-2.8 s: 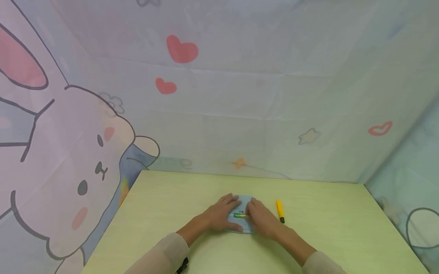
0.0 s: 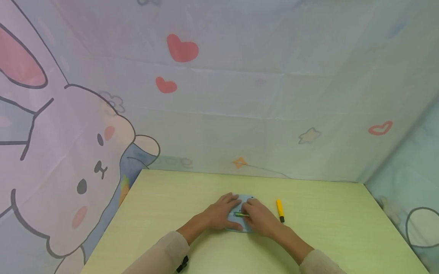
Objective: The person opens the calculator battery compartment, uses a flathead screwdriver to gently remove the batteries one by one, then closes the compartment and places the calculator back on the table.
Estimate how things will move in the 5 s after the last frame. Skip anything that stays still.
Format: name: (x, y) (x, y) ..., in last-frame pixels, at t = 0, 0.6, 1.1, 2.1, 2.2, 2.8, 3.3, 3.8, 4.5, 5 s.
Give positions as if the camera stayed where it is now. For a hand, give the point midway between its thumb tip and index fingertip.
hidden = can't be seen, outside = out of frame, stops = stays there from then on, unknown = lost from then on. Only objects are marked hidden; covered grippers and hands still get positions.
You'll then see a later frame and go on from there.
green battery: (241, 215) (243, 216) (244, 215) (251, 215) (251, 215) (261, 208) (264, 209) (266, 210) (268, 214) (268, 216)
right hand: (241, 211) (242, 211) (243, 211) (251, 211) (252, 211) (260, 206) (263, 206) (265, 208) stops

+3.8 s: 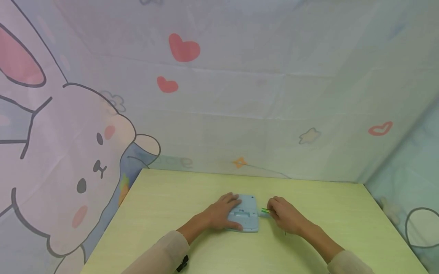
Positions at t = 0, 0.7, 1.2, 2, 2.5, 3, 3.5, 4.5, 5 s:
green battery: (266, 210) (268, 214) (268, 216) (269, 217) (268, 218) (268, 220) (267, 222) (268, 228) (270, 229)
right hand: (265, 208) (267, 210) (266, 210) (263, 213) (263, 217) (262, 217) (262, 218) (262, 217) (265, 213)

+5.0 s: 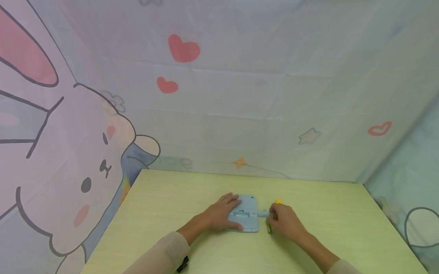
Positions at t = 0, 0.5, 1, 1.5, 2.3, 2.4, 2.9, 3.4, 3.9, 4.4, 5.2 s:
right hand: (265, 213) (263, 211) (262, 209) (259, 209) (258, 209) (259, 209) (259, 209) stops

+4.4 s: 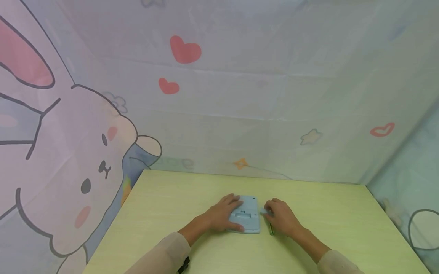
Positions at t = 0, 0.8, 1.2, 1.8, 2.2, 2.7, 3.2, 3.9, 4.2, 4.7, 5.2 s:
light blue battery cover: (263, 211) (263, 210) (260, 209) (255, 210) (252, 211) (247, 213) (242, 214) stops
right hand: (261, 209) (260, 207) (256, 206) (252, 207) (249, 209) (245, 210) (241, 211) stops

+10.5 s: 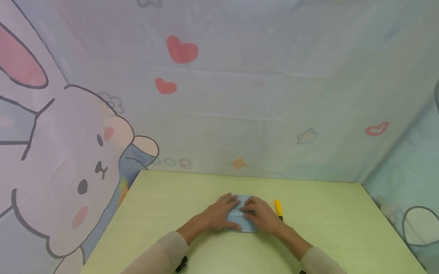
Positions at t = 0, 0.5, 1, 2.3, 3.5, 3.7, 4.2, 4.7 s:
left hand: (238, 209) (238, 208) (239, 208) (238, 209) (224, 207) (225, 209) (225, 207) (225, 204)
right hand: (239, 207) (239, 207) (239, 208) (241, 209) (250, 207) stops

